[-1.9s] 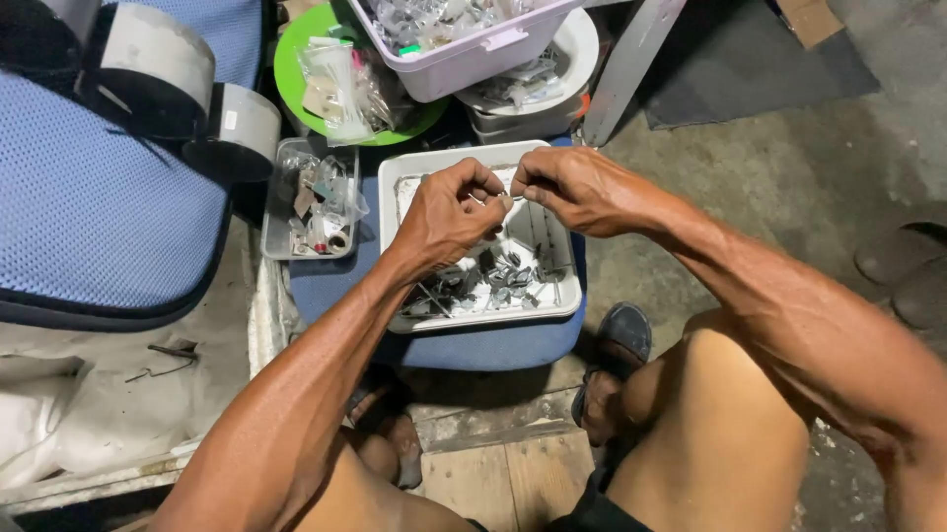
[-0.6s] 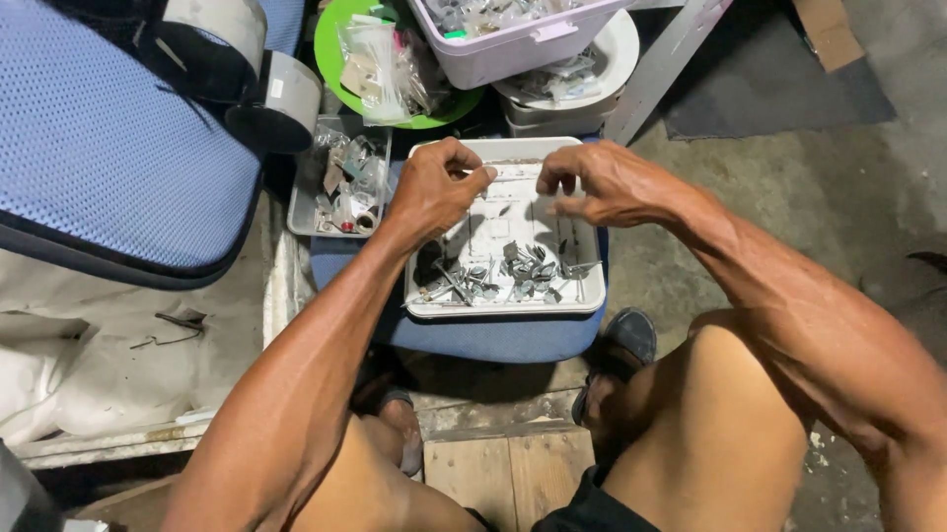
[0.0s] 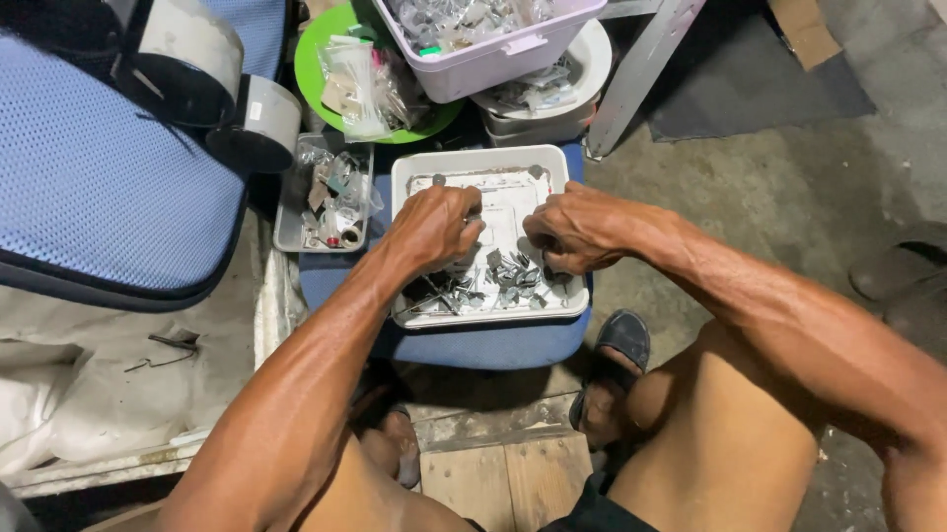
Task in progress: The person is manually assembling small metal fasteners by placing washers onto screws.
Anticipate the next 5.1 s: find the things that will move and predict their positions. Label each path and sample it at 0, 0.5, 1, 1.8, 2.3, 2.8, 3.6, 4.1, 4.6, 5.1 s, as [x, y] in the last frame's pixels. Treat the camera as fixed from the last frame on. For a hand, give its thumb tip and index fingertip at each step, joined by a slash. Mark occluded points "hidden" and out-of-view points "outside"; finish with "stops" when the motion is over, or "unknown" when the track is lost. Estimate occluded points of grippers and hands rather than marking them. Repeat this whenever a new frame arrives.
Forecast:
silver screw with washer: hidden [528, 229] [509, 187] [496, 165] [504, 211] [500, 204] hidden hidden hidden hidden
silver screw with washer: hidden hidden hidden hidden hidden hidden [536, 214] [532, 207] [518, 198] [484, 188]
left hand: [473, 236]/[470, 229] [501, 219]/[511, 204] [486, 194]/[495, 187] [490, 151]/[490, 151] [510, 215]/[497, 215] [480, 257]/[475, 247] [515, 225]/[517, 212] [523, 208]/[509, 211] [511, 186]/[516, 186] [442, 182]/[432, 179]
right hand: [556, 259]/[549, 250] [544, 229]/[527, 230] [527, 185]/[516, 170] [497, 167]/[496, 148] [507, 208]/[506, 203] [539, 190]/[539, 186] [555, 214]/[559, 215] [543, 208]/[549, 209] [525, 207]/[518, 173] [520, 194]/[518, 175]

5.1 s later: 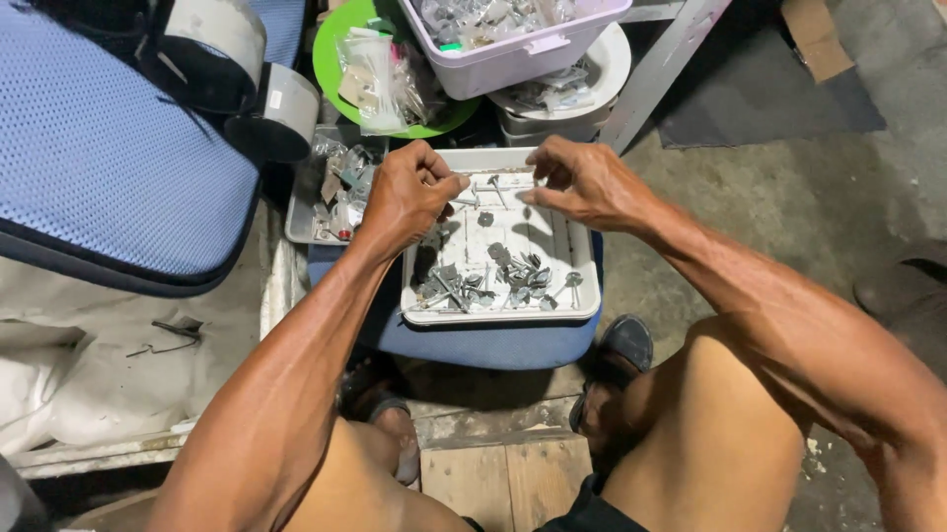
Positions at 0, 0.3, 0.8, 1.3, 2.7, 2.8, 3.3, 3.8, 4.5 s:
silver screw with washer: hidden hidden [554, 236] [544, 203] [517, 193] [516, 180] hidden hidden hidden
left hand: [454, 179]/[444, 176] [467, 190]/[462, 177] [507, 222]/[515, 204] [525, 220]/[518, 221] [511, 198]/[513, 198] [509, 189]/[509, 187] [489, 178]/[492, 174] [509, 263]/[515, 253] [454, 198]/[443, 206]
right hand: [532, 194]/[531, 175] [548, 266]/[550, 261] [562, 244]/[560, 243] [562, 202]/[550, 190] [525, 198]/[518, 192] [526, 185]/[523, 181] [540, 231]/[539, 232] [564, 274]/[530, 248] [551, 211]/[548, 206]

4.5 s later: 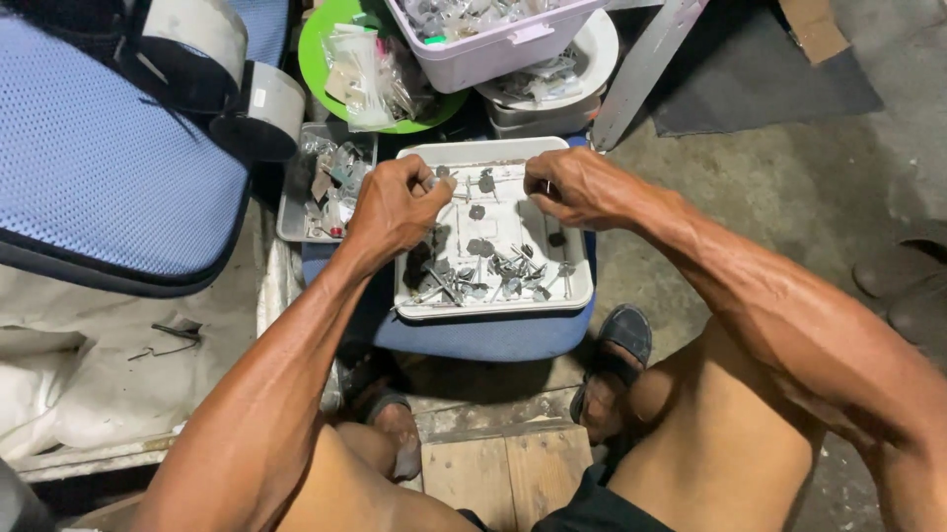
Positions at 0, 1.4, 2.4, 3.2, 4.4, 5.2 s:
silver screw with washer: hidden hidden hidden [530, 198] [505, 201] [531, 208]
left hand: [443, 192]/[432, 200] [519, 205]/[521, 210] [474, 196]/[482, 153] [506, 218]/[505, 222] [500, 203]/[499, 208] [533, 217]/[526, 207]
right hand: [540, 202]/[537, 198] [532, 203]/[527, 193] [550, 252]/[542, 245] [538, 202]/[525, 191] [512, 208]/[505, 201] [548, 210]/[543, 200]

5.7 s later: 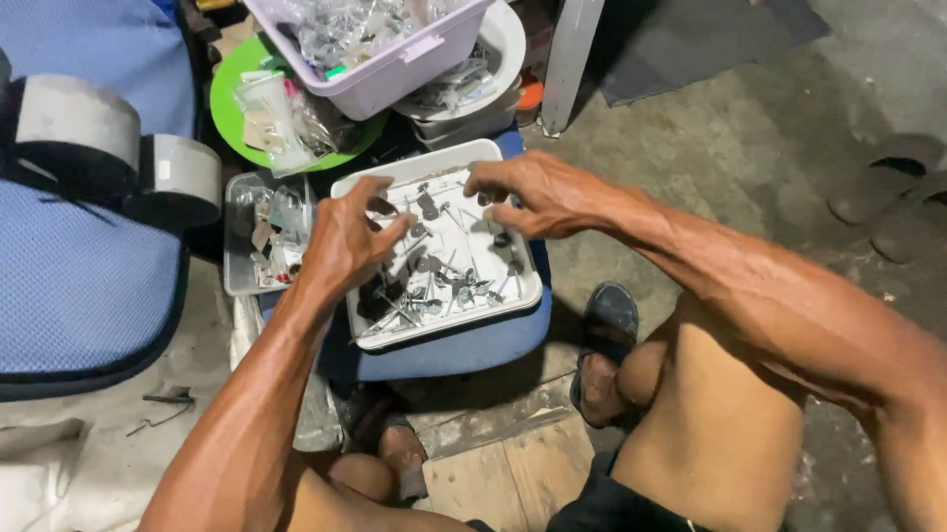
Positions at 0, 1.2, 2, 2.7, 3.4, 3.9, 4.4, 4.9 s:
left hand: [407, 224]/[394, 189] [429, 225]/[425, 242] [433, 219]/[441, 235] [409, 193]/[399, 186] [458, 252]/[461, 257] [465, 251]/[465, 240] [441, 232]/[432, 228] [419, 233]/[418, 226]
right hand: [490, 214]/[473, 201] [445, 201]/[439, 185] [441, 207]/[445, 212] [486, 197]/[482, 182] [498, 248]/[495, 235] [482, 233]/[479, 233] [489, 210]/[489, 207] [486, 295]/[476, 280]

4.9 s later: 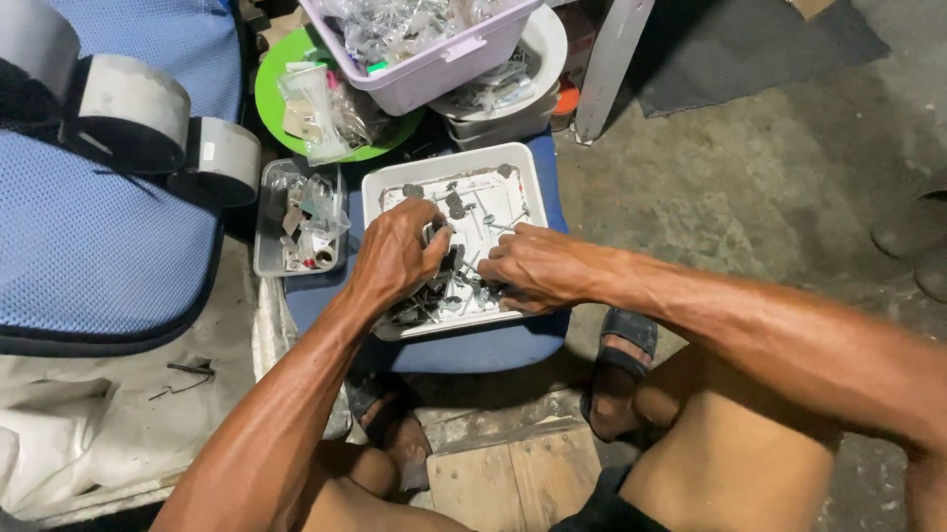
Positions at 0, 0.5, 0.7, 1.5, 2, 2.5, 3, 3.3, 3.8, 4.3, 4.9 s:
silver screw with washer: hidden [490, 232] [474, 223] [471, 224] hidden hidden hidden hidden hidden hidden hidden
left hand: [445, 234]/[445, 227] [463, 252]/[461, 257] [459, 246]/[457, 254] [478, 236]/[480, 222] [437, 196]/[406, 160] [447, 250]/[455, 247] [454, 245]/[462, 251] [463, 242]/[467, 250] [472, 225]/[464, 219] [442, 214]/[427, 176] [449, 245]/[464, 250]
right hand: [506, 300]/[498, 285] [498, 234]/[489, 227] [487, 217]/[472, 209] [484, 218]/[475, 215] [496, 199]/[494, 185] [491, 277]/[478, 279] [488, 230]/[481, 222] [469, 239]/[466, 230] [484, 217]/[491, 213] [491, 276]/[490, 275] [468, 223]/[468, 231]

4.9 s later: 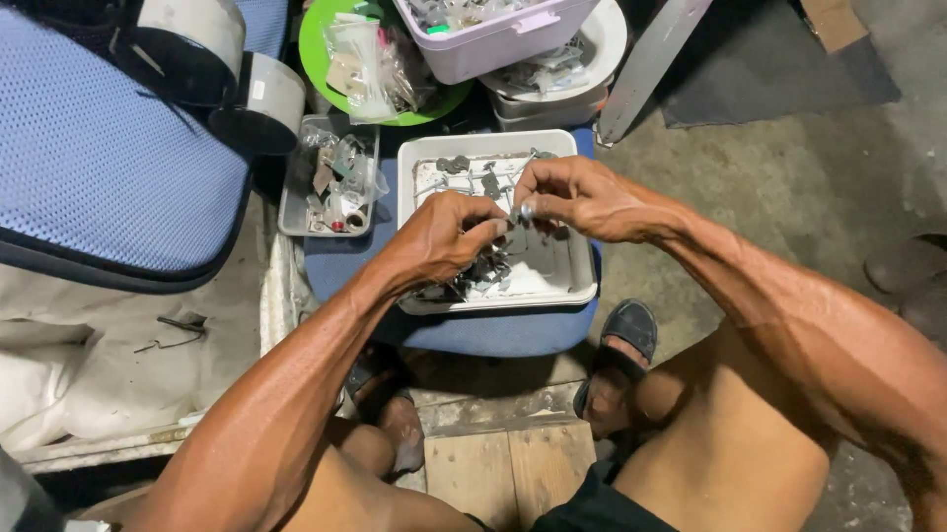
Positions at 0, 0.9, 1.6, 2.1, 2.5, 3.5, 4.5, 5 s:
silver screw with washer: hidden hidden hidden [505, 240] [498, 219] [506, 216] [517, 184] hidden
left hand: [494, 226]/[507, 234] [509, 227]/[498, 217] [476, 259]/[481, 248] [481, 244]/[477, 254] [490, 213]/[489, 218] [499, 210]/[494, 218] [519, 182]/[511, 164] [480, 213]/[479, 209]
right hand: [522, 206]/[521, 214] [525, 216]/[526, 217] [531, 266]/[510, 253] [520, 247]/[514, 242] [505, 222]/[504, 204] [518, 214]/[510, 202] [527, 184]/[524, 179] [553, 187]/[555, 181]

